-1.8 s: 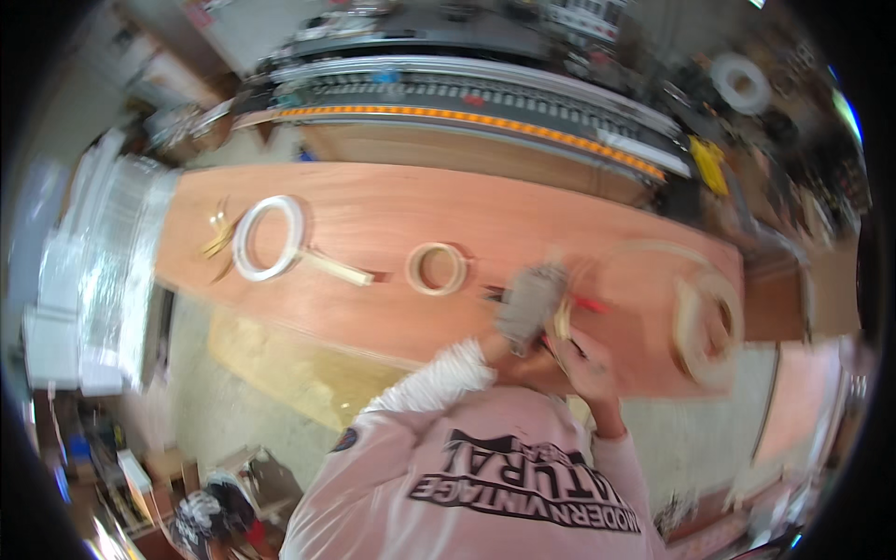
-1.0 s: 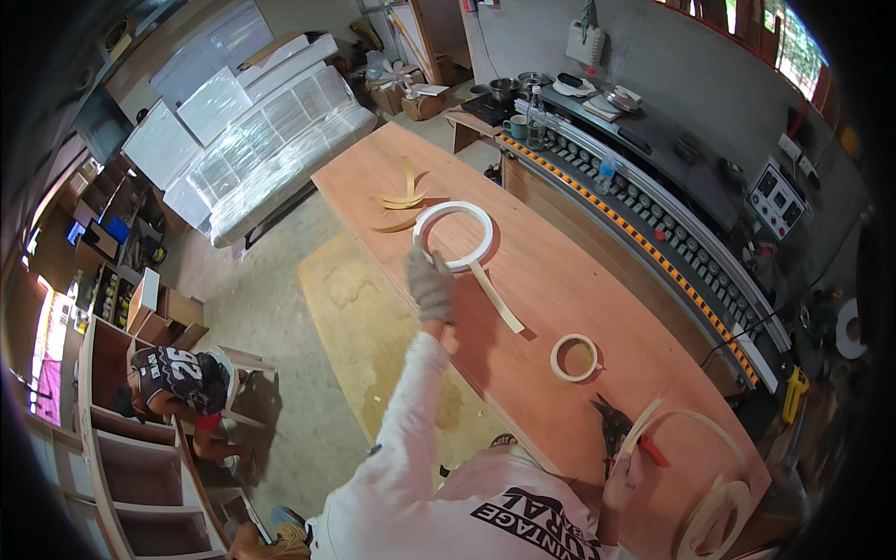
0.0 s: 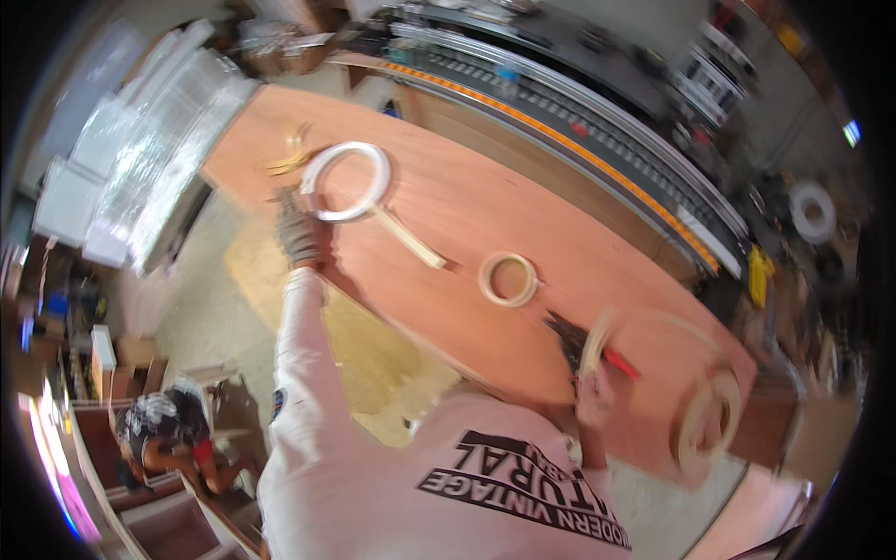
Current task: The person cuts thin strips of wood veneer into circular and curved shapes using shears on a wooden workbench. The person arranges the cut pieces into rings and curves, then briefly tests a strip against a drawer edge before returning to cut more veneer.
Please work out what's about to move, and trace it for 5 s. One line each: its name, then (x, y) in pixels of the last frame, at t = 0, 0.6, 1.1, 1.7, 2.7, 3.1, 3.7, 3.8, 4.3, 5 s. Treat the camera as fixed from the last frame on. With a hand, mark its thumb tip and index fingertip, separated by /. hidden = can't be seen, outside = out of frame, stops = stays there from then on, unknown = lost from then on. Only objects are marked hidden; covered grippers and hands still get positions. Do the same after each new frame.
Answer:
red and black handled shears: (577, 344) (577, 344) (577, 344) (577, 344) (577, 344) (577, 344) (577, 344) (577, 344) (575, 375) (604, 424)
short veneer strip: (596, 343) (594, 338) (598, 332) (594, 365) (580, 370) (621, 350) (608, 371) (606, 371) (607, 341) (600, 342)
left hand: (321, 203)/(289, 191) (550, 353)/(558, 320) (618, 306)/(615, 318) (642, 317)/(640, 321) (632, 318)/(625, 329) (625, 354)/(625, 340) (605, 381)/(608, 357) (602, 380)/(604, 356) (601, 351)/(604, 331) (592, 349)/(595, 333)
right hand: (585, 375)/(587, 361) (585, 374)/(590, 355) (577, 379)/(579, 358) (597, 373)/(581, 367) (563, 397)/(567, 387) (632, 366)/(617, 368) (620, 375)/(615, 387) (616, 376)/(609, 387) (562, 397)/(606, 355) (594, 457)/(583, 450)

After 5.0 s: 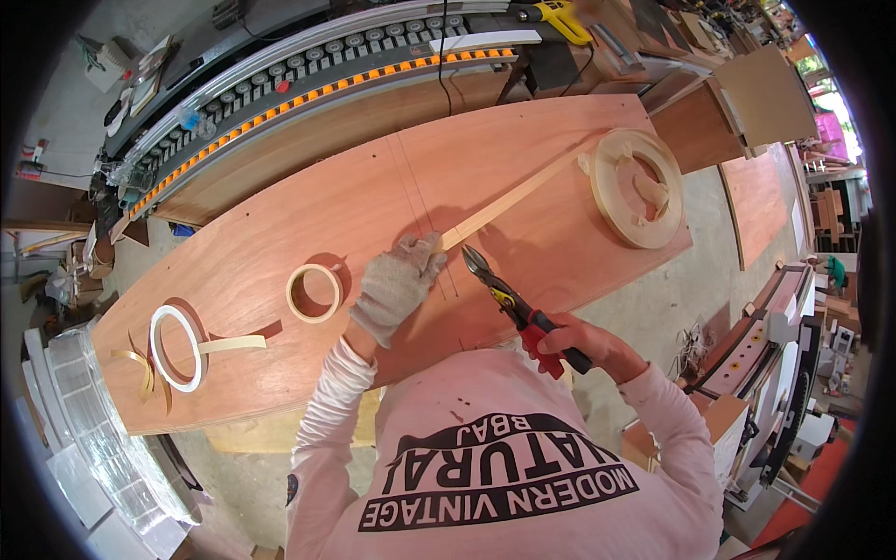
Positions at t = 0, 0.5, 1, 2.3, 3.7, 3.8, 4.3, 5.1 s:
red and black handled shears: (518, 311) (517, 303) (518, 309) (522, 312) (507, 319) (506, 320) (508, 319) (477, 290)
short veneer strip: (442, 244) (447, 250) (444, 258) (441, 260) (425, 277) (424, 277) (424, 282) (338, 271)
left hand: (440, 259)/(432, 240) (443, 268)/(431, 246) (441, 275)/(431, 253) (441, 276)/(432, 251) (427, 292)/(420, 273) (427, 292)/(419, 274) (426, 298)/(419, 279) (341, 287)/(342, 278)
right hand: (541, 345)/(530, 342) (536, 337)/(515, 335) (530, 348)/(513, 345) (531, 356)/(518, 353) (516, 362)/(519, 360) (515, 361)/(519, 360) (518, 357)/(517, 357) (508, 330)/(504, 273)

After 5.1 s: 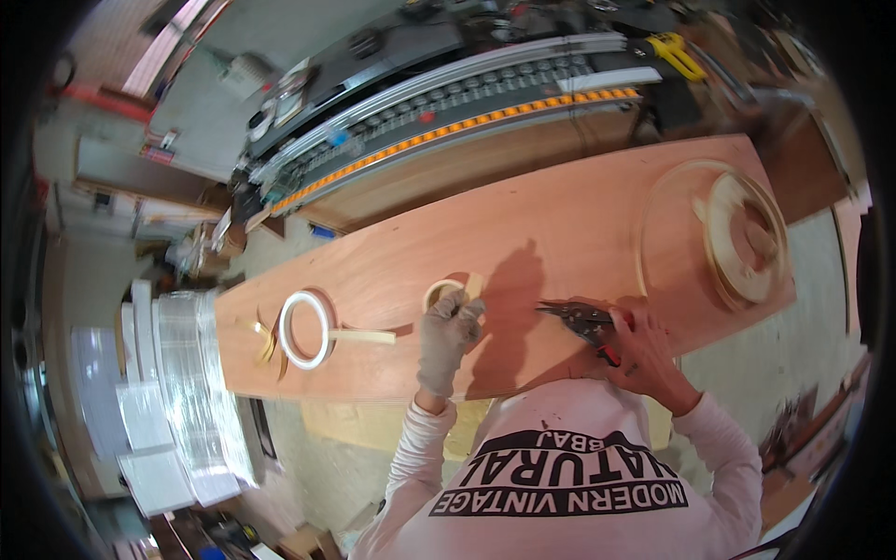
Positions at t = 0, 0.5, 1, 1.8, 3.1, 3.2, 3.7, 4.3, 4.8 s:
red and black handled shears: (591, 323) (567, 322) (606, 340) stops
short veneer strip: (472, 290) (362, 322) (384, 280) (385, 285) (614, 249) (606, 252) (591, 315) (589, 269) (596, 274)
short veneer strip: (475, 286) (362, 317) (371, 273) stops
left hand: (473, 303)/(474, 296) (350, 307)/(352, 302) (342, 311)/(337, 296) (367, 325)/(369, 317) (597, 287)/(581, 274) (594, 290)/(582, 284) (586, 290)/(582, 286) (595, 220)/(590, 205) (611, 234)/(616, 236)
right hand: (613, 367)/(618, 312) (606, 344)/(617, 299) (652, 274)/(654, 250) (658, 258)/(655, 235) (604, 276)/(590, 260) (601, 272)/(588, 259) (597, 277)/(585, 271) (586, 305)/(578, 299) (589, 301)/(584, 296)

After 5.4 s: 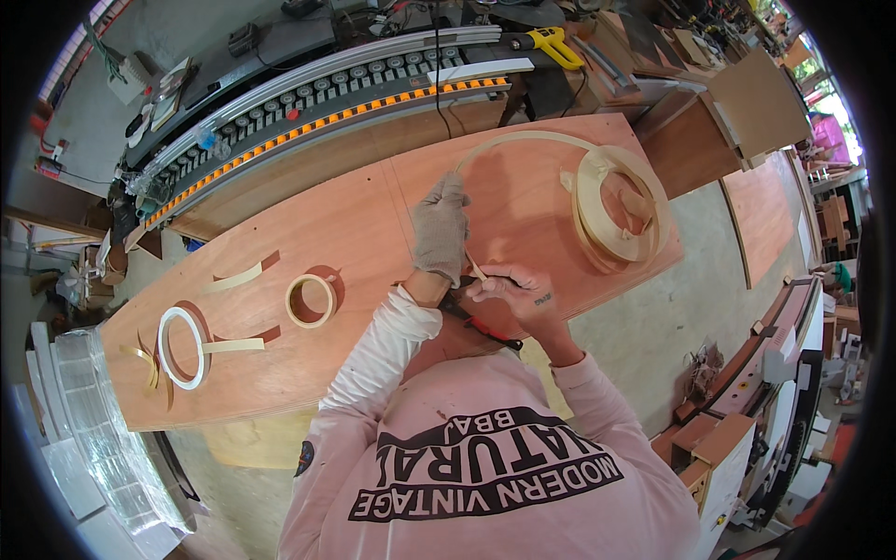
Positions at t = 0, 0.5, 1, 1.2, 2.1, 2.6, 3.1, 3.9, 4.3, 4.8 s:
red and black handled shears: (469, 308) (469, 308) (469, 308) (469, 308) (462, 295) (520, 299) (521, 301) (517, 308) (514, 310) (512, 303)
short veneer strip: (469, 258) (475, 265) (476, 262) (472, 260) (457, 206) (451, 229) (463, 254) (458, 265) (452, 270) (418, 264)
left hand: (455, 177)/(465, 188) (466, 183)/(462, 175) (472, 183)/(468, 180) (467, 180)/(463, 179) (457, 216)/(455, 198) (443, 243)/(442, 219) (449, 268)/(452, 244) (448, 279)/(449, 254) (444, 284)/(444, 260) (418, 274)/(412, 260)
right hand: (486, 284)/(477, 272) (493, 272)/(481, 277) (490, 278)/(478, 280) (484, 289)/(477, 281) (479, 334)/(475, 274) (539, 336)/(524, 323) (542, 336)/(524, 331) (532, 347)/(521, 347) (525, 350)/(525, 352) (526, 342)/(520, 325)

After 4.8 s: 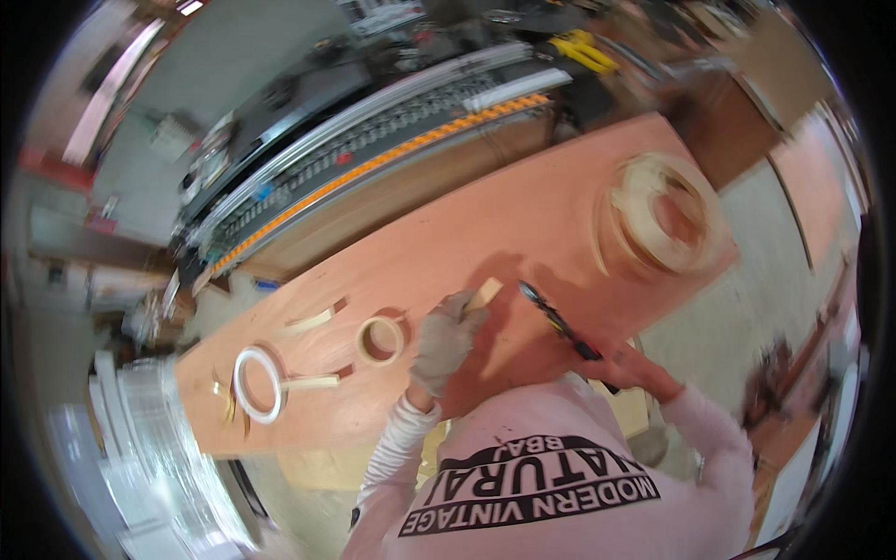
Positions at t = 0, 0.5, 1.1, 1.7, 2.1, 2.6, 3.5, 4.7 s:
red and black handled shears: (568, 332) (521, 299) stops
short veneer strip: (479, 298) (319, 353) (309, 408) (345, 457) (317, 446) (324, 379) (323, 399) (327, 367)
short veneer strip: (309, 382) (309, 382) (309, 382) (309, 382) (309, 382) (309, 382) (309, 382) (319, 352)
short veneer strip: (484, 293) (318, 349) (309, 408) (342, 456) (314, 443) (324, 379) (323, 399) (335, 362)
left hand: (479, 311)/(473, 297) (327, 366)/(325, 355) (280, 410)/(278, 398) (332, 461)/(329, 452) (310, 456)/(311, 446) (343, 403)/(337, 388) (256, 412)/(245, 402) (298, 405)/(284, 391)
right hand: (586, 367)/(580, 350) (562, 330)/(556, 276) (561, 334)/(557, 271) (454, 392)/(428, 367) (349, 427)/(331, 413) (339, 345)/(341, 332) (335, 390)/(335, 372) (349, 345)/(341, 339)

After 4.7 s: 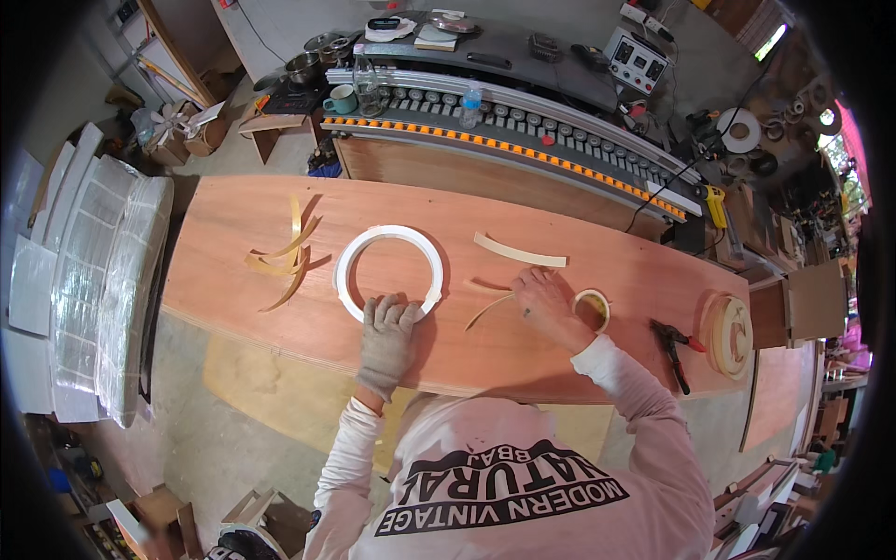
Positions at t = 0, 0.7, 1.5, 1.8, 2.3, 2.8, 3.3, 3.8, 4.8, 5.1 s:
white ring of edge banding: (389, 274) (446, 286) (448, 286) (446, 285) (448, 286) (446, 286) (446, 286) (446, 285) (461, 312) (459, 308)
short veneer strip: (490, 305) (514, 220) (324, 265) stops
short veneer strip: (519, 253) (505, 227) hidden hidden hidden hidden hidden hidden hidden hidden
short veneer strip: (493, 286) (514, 223) hidden hidden hidden hidden hidden hidden hidden hidden
short veneer strip: (490, 305) (517, 220) hidden hidden hidden hidden hidden hidden hidden hidden
left hand: (419, 326)/(416, 302) (473, 348)/(469, 326) (425, 336)/(414, 302) (421, 333)/(401, 302) (418, 340)/(405, 312) (424, 341)/(419, 311) (451, 348)/(446, 322) (493, 324)/(482, 303) (405, 321)/(395, 310) (419, 328)/(405, 321)
right hand: (526, 297)/(519, 288) (526, 247)/(522, 226) (443, 281)/(416, 268) (434, 318)/(408, 300) (438, 307)/(418, 285) (470, 255)/(451, 233) (499, 309)/(511, 251) (522, 299)/(517, 276) (467, 325)/(442, 302) (440, 327)/(410, 303)

